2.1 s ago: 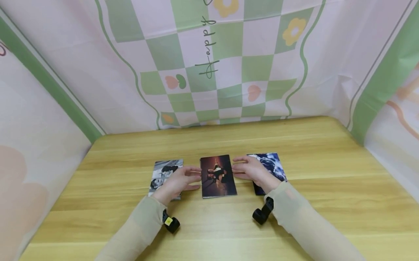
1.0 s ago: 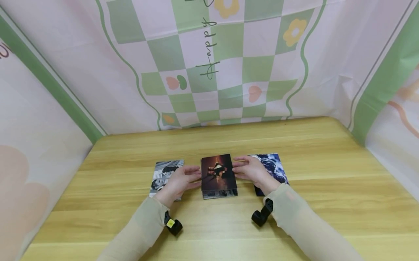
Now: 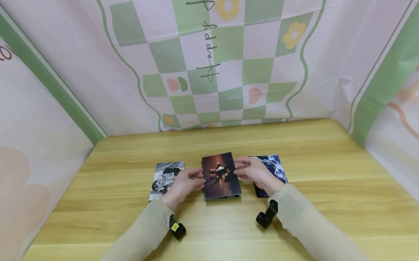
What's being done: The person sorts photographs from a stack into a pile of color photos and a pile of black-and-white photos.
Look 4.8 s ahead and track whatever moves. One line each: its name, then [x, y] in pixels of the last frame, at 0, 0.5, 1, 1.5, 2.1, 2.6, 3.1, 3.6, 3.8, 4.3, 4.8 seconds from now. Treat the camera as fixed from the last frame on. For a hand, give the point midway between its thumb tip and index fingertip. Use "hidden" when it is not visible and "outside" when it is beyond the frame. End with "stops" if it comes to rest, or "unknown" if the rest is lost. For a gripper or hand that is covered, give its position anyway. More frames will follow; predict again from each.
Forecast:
dark reddish color photo of a couple: [221, 175] [230, 174] [244, 173] [257, 174] [270, 176] stops
left hand: [213, 175] [222, 174] [235, 172] [249, 172] [261, 174] [261, 174] [256, 171] [244, 168] [237, 167] [222, 167] [212, 171]
right hand: [243, 165] [253, 164] [265, 163] [280, 165] [291, 169] [294, 168] [290, 163] [269, 159] [262, 157] [250, 158] [243, 165]

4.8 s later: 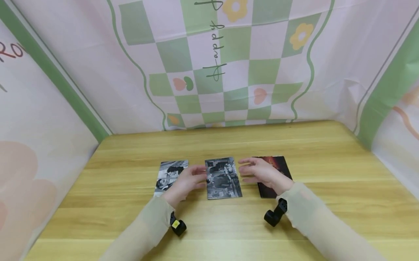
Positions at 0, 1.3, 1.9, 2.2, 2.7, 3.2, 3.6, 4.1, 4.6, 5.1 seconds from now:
black-and-white photo of a group scene: [223, 178] [223, 178] [222, 178] [222, 177] [218, 175] [202, 175] [183, 179] [170, 180] stops
left hand: [216, 171] [214, 174] [213, 174] [212, 173] [205, 171] [194, 171] [176, 174] [166, 176] [164, 176] [163, 174]
right hand: [248, 165] [245, 167] [245, 168] [245, 168] [241, 167] [226, 168] [207, 172] [194, 173] stops

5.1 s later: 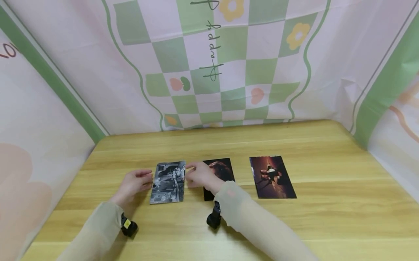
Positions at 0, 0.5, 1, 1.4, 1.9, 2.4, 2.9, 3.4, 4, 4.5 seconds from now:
color portrait photo of a red-haired woman: [221, 176] [221, 176] [221, 176] [221, 176] [221, 176] [221, 176] [221, 179] [221, 177] [236, 176] [257, 172]
left hand: [161, 175] [179, 170] [196, 170] [205, 173] [209, 174] [210, 174] [208, 174] [211, 176] [226, 176] [247, 173]
right hand: [194, 172] [207, 162] [222, 161] [236, 162] [245, 165] [245, 167] [244, 167] [244, 168] [256, 169] [277, 165]

